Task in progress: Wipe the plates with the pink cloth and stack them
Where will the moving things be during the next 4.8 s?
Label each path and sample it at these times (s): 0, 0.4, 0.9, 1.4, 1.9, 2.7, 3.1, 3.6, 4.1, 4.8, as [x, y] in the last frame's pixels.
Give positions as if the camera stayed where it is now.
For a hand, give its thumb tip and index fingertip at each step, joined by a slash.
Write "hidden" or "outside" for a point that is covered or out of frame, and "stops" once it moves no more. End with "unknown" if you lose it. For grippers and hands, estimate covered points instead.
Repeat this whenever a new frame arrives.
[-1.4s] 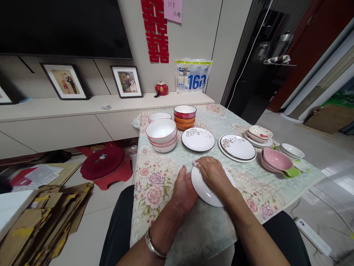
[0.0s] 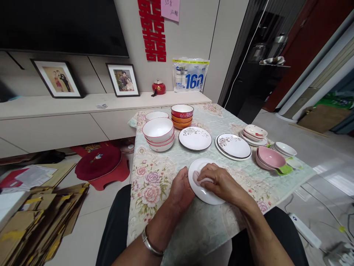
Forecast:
pink cloth: [199, 177] [195, 179] [198, 184] [196, 174] [197, 162] [191, 168] [210, 163] [212, 173] [193, 177] [220, 168]
left hand: [191, 168]/[201, 166] [191, 167]/[200, 164] [189, 167]/[201, 162] [189, 166]/[202, 163] [188, 166]/[201, 164] [187, 167]/[196, 164] [195, 168]/[199, 166] [193, 167]/[201, 164] [189, 168]/[195, 165] [195, 172]/[196, 171]
right hand: [202, 181]/[198, 184] [199, 181]/[198, 188] [204, 187]/[205, 196] [200, 177]/[201, 185] [198, 164]/[196, 166] [191, 168]/[189, 169] [211, 165]/[209, 162] [213, 180]/[210, 169] [195, 181]/[190, 173] [222, 170]/[218, 163]

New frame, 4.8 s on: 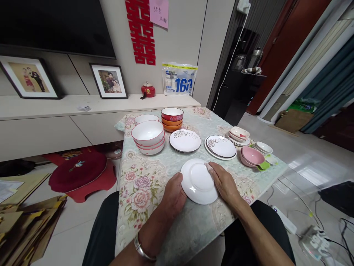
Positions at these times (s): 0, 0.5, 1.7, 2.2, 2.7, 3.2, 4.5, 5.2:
pink cloth: [209, 168] [189, 166] [180, 179] [192, 167] [192, 183] [199, 165] [208, 165] [193, 164]
right hand: [211, 170]/[207, 164] [189, 169]/[187, 163] [180, 184]/[179, 170] [192, 166]/[189, 161] [193, 192]/[192, 175] [198, 165]/[197, 160] [210, 160]/[206, 162] [195, 163]/[191, 163]

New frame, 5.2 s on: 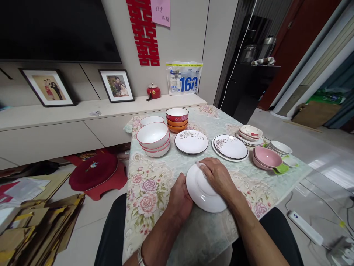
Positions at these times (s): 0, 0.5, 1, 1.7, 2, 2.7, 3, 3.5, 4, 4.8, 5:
white floral plate with dark rim: [207, 188] [208, 187] [208, 187] [208, 187] [209, 187] [209, 187] [208, 187] [208, 186] [208, 185] [222, 170] [229, 165]
pink cloth: [200, 166] [186, 184] [189, 186] [209, 169] [189, 177] [216, 174] [202, 169] [198, 202] [226, 174] [251, 175] [255, 172]
left hand: [187, 172]/[198, 170] [185, 173]/[198, 172] [184, 173]/[196, 172] [184, 172]/[198, 169] [184, 172]/[195, 170] [186, 172]/[199, 169] [187, 173]/[198, 169] [186, 173]/[198, 171] [197, 176]/[197, 174] [193, 173]/[196, 169] [191, 173]/[197, 169]
right hand: [202, 166]/[198, 165] [189, 193]/[186, 197] [192, 195]/[187, 195] [210, 164]/[211, 167] [189, 178]/[186, 178] [215, 172]/[218, 176] [202, 171]/[202, 168] [199, 206]/[198, 212] [220, 170]/[217, 171] [238, 168]/[237, 162] [239, 170]/[243, 166]

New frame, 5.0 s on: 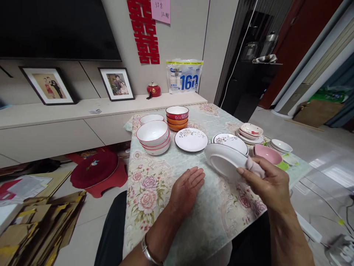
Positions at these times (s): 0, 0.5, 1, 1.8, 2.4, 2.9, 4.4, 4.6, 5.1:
white floral plate with dark rim: [228, 163] [206, 182] stops
pink cloth: [254, 169] [200, 201] [204, 171] [188, 176] [206, 165] [199, 197] [194, 174] [200, 198] [224, 171]
left hand: [190, 171]/[197, 167] [194, 172]/[201, 170] [188, 167]/[202, 165] [184, 167]/[196, 164] [186, 167]/[195, 161] [187, 167]/[198, 164] [189, 168]/[193, 162] [190, 168]/[193, 162] [187, 168]/[188, 162]
right hand: [238, 167]/[242, 163] [196, 208]/[195, 206] [209, 176]/[203, 169] [189, 175]/[183, 173] [212, 168]/[207, 167] [209, 202]/[195, 205] [197, 178]/[190, 179] [199, 204]/[194, 206] [223, 173]/[219, 169]

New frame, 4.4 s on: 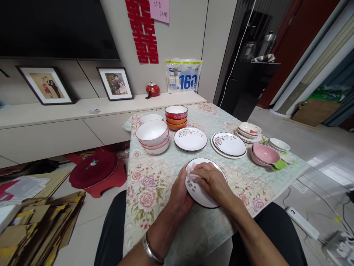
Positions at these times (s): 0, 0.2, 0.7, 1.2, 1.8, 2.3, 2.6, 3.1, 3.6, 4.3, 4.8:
white floral plate with dark rim: [206, 183] [206, 183] [203, 182] [199, 173] [204, 167] [231, 150] [230, 150] [231, 146] [229, 142] stops
pink cloth: [192, 172] [199, 195] [223, 169] [225, 189] [223, 185] stops
left hand: [188, 167]/[192, 161] [190, 167]/[193, 161] [186, 167]/[188, 161] [176, 163]/[184, 157] [180, 161]/[188, 153] [190, 169]/[194, 163] [190, 170]/[196, 164] [191, 171]/[197, 165] [193, 172]/[198, 166] [190, 170]/[192, 165] [189, 168]/[191, 163]
right hand: [196, 177]/[189, 177] [198, 202]/[193, 204] [222, 171]/[218, 168] [220, 174]/[214, 166] [218, 171]/[217, 173] [238, 158]/[242, 158] [239, 157]/[243, 158] [239, 155]/[242, 155] [236, 156]/[237, 155] [202, 155]/[196, 147] [199, 151]/[193, 152]

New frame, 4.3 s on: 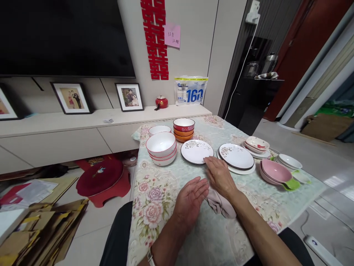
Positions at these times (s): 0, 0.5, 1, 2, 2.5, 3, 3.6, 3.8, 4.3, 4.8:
white floral plate with dark rim: [197, 151] [198, 153] [199, 158] [204, 184] [209, 192] [209, 196] [212, 199] stops
pink cloth: [221, 204] [221, 204] [221, 204] [249, 185] [214, 182] [196, 184] [192, 182] [198, 180] [197, 178] [213, 176]
left hand: [197, 184]/[199, 178] [196, 182]/[198, 176] [184, 171]/[191, 166] [197, 198]/[191, 173] [203, 204]/[199, 176] [203, 208]/[202, 180] [205, 211]/[206, 187] [204, 211]/[206, 184] [204, 211]/[207, 185] [203, 210]/[205, 178]
right hand: [209, 168]/[203, 160] [206, 165]/[200, 165] [212, 168]/[203, 166] [245, 189]/[240, 179] [217, 187]/[215, 181] [197, 193]/[190, 188] [198, 189]/[187, 184] [202, 186]/[194, 182] [203, 185]/[196, 179] [221, 181]/[216, 182]

